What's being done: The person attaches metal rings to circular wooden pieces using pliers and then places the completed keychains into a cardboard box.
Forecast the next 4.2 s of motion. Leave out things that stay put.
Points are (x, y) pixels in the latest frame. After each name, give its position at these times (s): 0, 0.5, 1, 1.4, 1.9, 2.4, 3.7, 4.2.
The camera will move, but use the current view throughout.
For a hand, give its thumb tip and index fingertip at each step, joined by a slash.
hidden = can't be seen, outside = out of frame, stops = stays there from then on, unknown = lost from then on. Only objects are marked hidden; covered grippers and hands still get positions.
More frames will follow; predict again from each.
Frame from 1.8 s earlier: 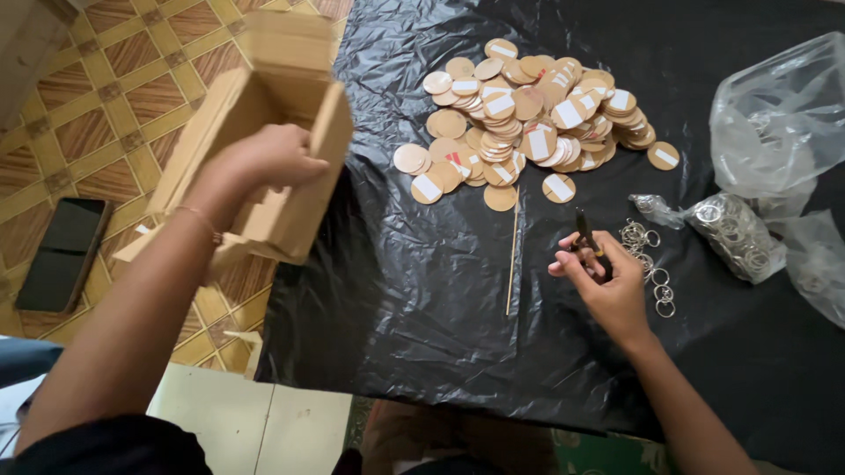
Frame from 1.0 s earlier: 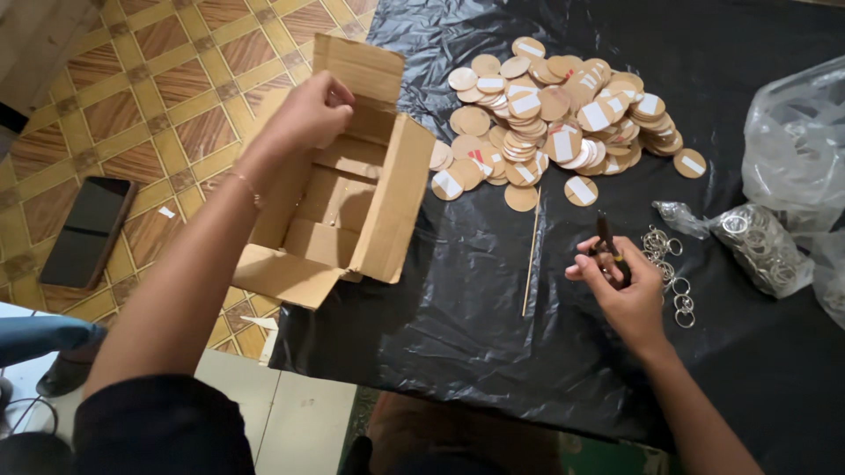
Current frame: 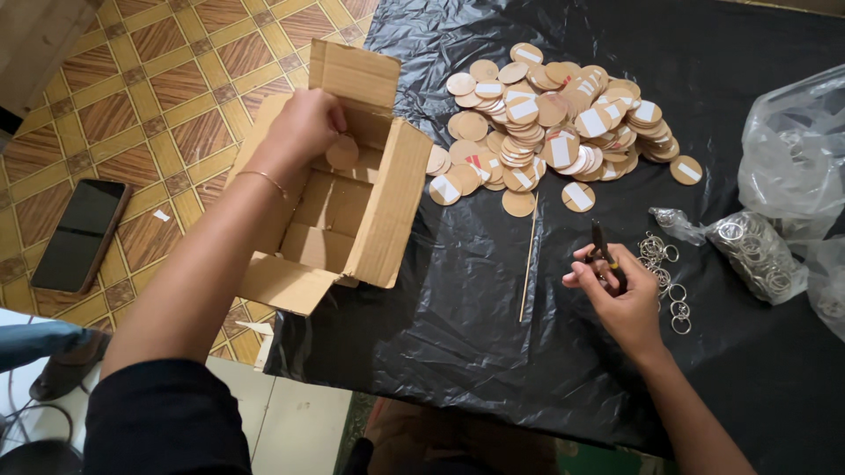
black needle-nose pliers: (603, 259) (615, 247) (583, 257) (574, 265) (570, 239) stops
thin wooden skewer: (528, 259) (528, 259) (528, 259) (528, 259) (525, 256) (517, 262) (549, 236) (545, 242)
left hand: (333, 136)/(343, 133) (334, 135)/(334, 143) (477, 211)/(469, 208) (520, 218)/(500, 193) (516, 218)/(502, 197) (506, 194)/(504, 188) (513, 202)/(513, 187) (511, 202)/(517, 188)
right hand: (578, 264)/(577, 258) (612, 256)/(591, 263) (566, 275)/(580, 270) (552, 279)/(580, 279) (534, 289)/(537, 265) (531, 293)/(540, 297) (560, 262)/(552, 246) (554, 265)/(547, 251)

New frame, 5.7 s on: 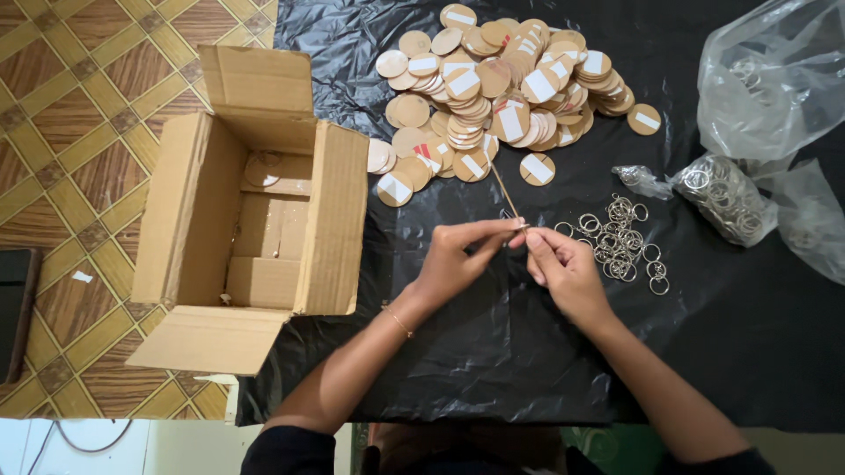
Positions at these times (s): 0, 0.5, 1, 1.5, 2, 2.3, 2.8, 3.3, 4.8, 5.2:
thin wooden skewer: (510, 205) (530, 265) (559, 256) (524, 296) stops
round wooden disc: (503, 231) (514, 262) (488, 223) (480, 218) stops
metal key ring with chain: (564, 230) (564, 230) (564, 230) (564, 230) (564, 230) (564, 230) (565, 226) (570, 211) (560, 213) (560, 213)
left hand: (510, 233)/(519, 224) (531, 270)/(537, 263) (498, 226)/(500, 212) (487, 212)/(487, 189) (482, 217)/(481, 191) (478, 219)/(476, 199) (472, 216)/(479, 204) (484, 230)/(506, 228) (476, 235)/(505, 230) (474, 235)/(504, 232)
right hand: (534, 233)/(511, 242) (544, 232)/(535, 236) (564, 218)/(562, 225) (517, 252)/(518, 254) (612, 217)/(613, 205) (598, 235)/(598, 223) (563, 223)/(565, 218) (571, 209)/(575, 203) (599, 234)/(596, 211) (593, 224)/(598, 215)

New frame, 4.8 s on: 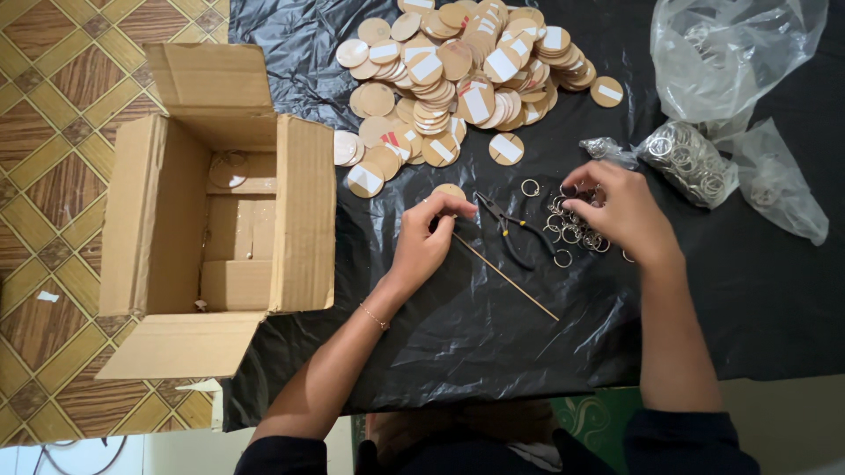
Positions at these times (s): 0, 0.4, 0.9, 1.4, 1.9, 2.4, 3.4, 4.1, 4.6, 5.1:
metal key ring with chain: (565, 201) (556, 190) (564, 182) (515, 210) (501, 214) (493, 228) stops
left hand: (448, 217)/(476, 209) (446, 218)/(476, 211) (447, 217)/(475, 211) (487, 224)/(497, 203) (482, 218)/(477, 198) (486, 227)/(480, 192) (484, 227)/(471, 192) (488, 232)/(481, 196) stops
right hand: (569, 206)/(565, 184) (562, 196)/(566, 187) (568, 176)/(571, 168) (526, 202)/(523, 196) (520, 207)/(520, 202) (493, 226)/(491, 218) (497, 221)/(495, 215) (495, 227)/(496, 218) (498, 224)/(499, 216) (496, 222)/(499, 225)

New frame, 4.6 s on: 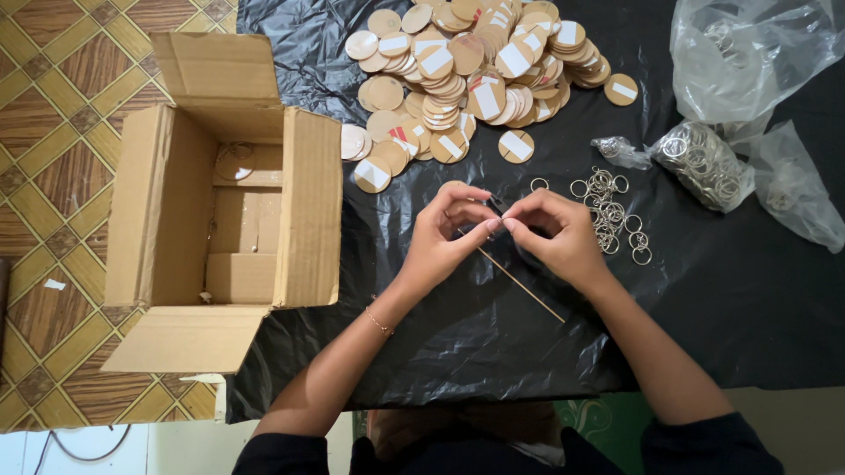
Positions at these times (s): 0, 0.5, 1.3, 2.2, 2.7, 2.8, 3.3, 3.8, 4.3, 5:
black needle-nose pliers: (515, 230) (515, 230) (515, 230) (514, 223) (525, 219) (526, 219) (532, 209) (536, 192) (525, 198) (527, 200)
metal key ring with chain: (500, 223) (502, 224) (495, 227) (459, 203) (461, 199) (462, 199) (464, 198) stops
left hand: (496, 225)/(487, 191) (500, 228)/(488, 194) (495, 227)/(485, 196) (464, 202)/(461, 199) (462, 197)/(459, 193) (463, 196)/(460, 192) (463, 196)/(460, 193) (465, 195)/(462, 192) (468, 196)/(466, 193) (469, 198)/(469, 195)
right hand: (508, 222)/(509, 214) (506, 220)/(509, 223) (500, 228)/(502, 218) (513, 245)/(537, 232) (524, 234)/(539, 235) (527, 229)/(533, 229) (546, 203)/(545, 227) (523, 222)/(528, 229) (515, 218)/(537, 219) (518, 216)/(539, 213)

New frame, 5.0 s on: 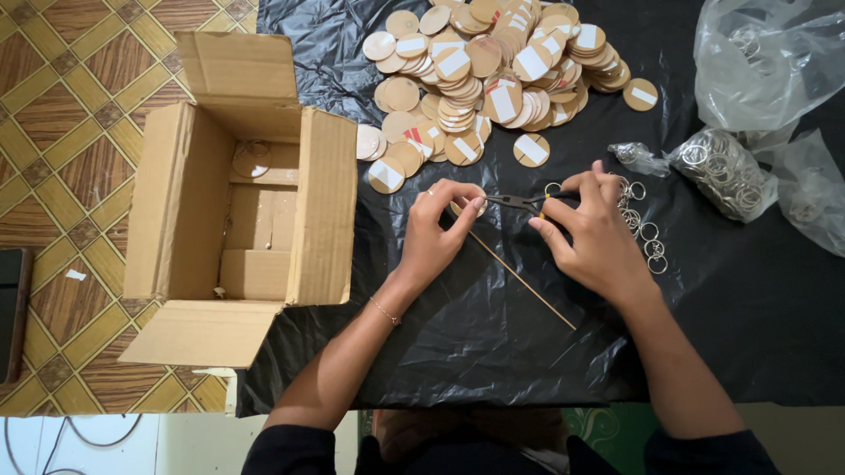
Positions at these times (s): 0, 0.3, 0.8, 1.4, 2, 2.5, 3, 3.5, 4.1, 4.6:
black needle-nose pliers: (540, 205) (536, 206) (534, 209) (536, 205) (532, 208) (532, 207) (546, 199) (537, 215) (536, 228) (537, 244)
round wooden disc: (470, 201) (470, 201) (470, 201) (470, 201) (470, 201) (470, 201) (469, 201) (475, 208) (478, 219) (482, 239)
metal key ring with chain: (482, 202) (483, 206) (482, 209) (482, 207) (480, 206) (480, 206) (500, 197) (486, 223) (489, 235) (490, 256)
left hand: (482, 201)/(481, 198) (482, 201)/(481, 199) (479, 204)/(478, 205) (482, 200)/(482, 200) (482, 199)/(483, 201) (480, 198)/(481, 199) (473, 218)/(459, 184) (478, 205)/(478, 187) (486, 217)/(492, 209) (488, 239)/(492, 238)
right hand: (530, 220)/(553, 218) (532, 222)/(531, 191) (530, 222)/(531, 194) (534, 217)/(535, 190) (530, 222)/(525, 192) (529, 222)/(526, 190) (550, 210)/(546, 187) (549, 220)/(530, 204) (547, 231)/(522, 224) (548, 245)/(524, 248)

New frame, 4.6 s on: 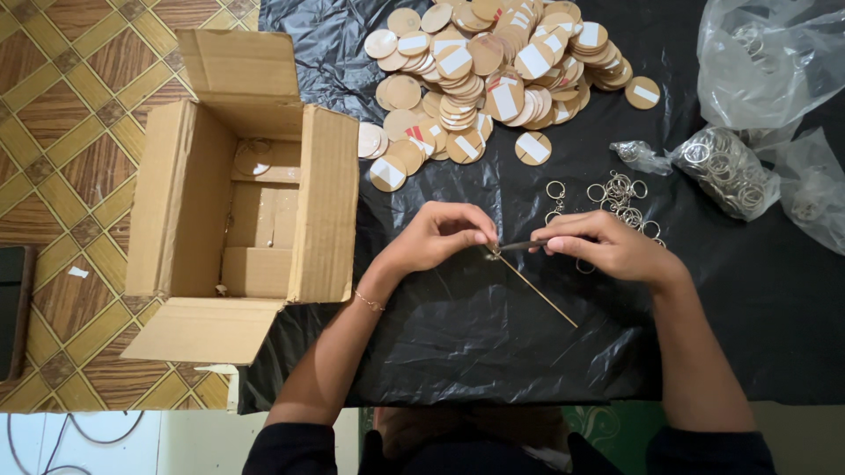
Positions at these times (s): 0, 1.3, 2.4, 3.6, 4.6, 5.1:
metal key ring with chain: (492, 255) (493, 257) (512, 236) (502, 234) (504, 240) (500, 247)
left hand: (491, 238)/(495, 237) (489, 248)/(493, 244) (498, 228)/(506, 213) (497, 219)/(500, 201) (498, 236)/(502, 213) (503, 253)/(504, 224)
right hand: (551, 244)/(527, 247) (550, 243)/(532, 240) (566, 230)/(538, 238) (556, 229)/(528, 221) (558, 234)/(530, 237) (554, 242)/(527, 243)

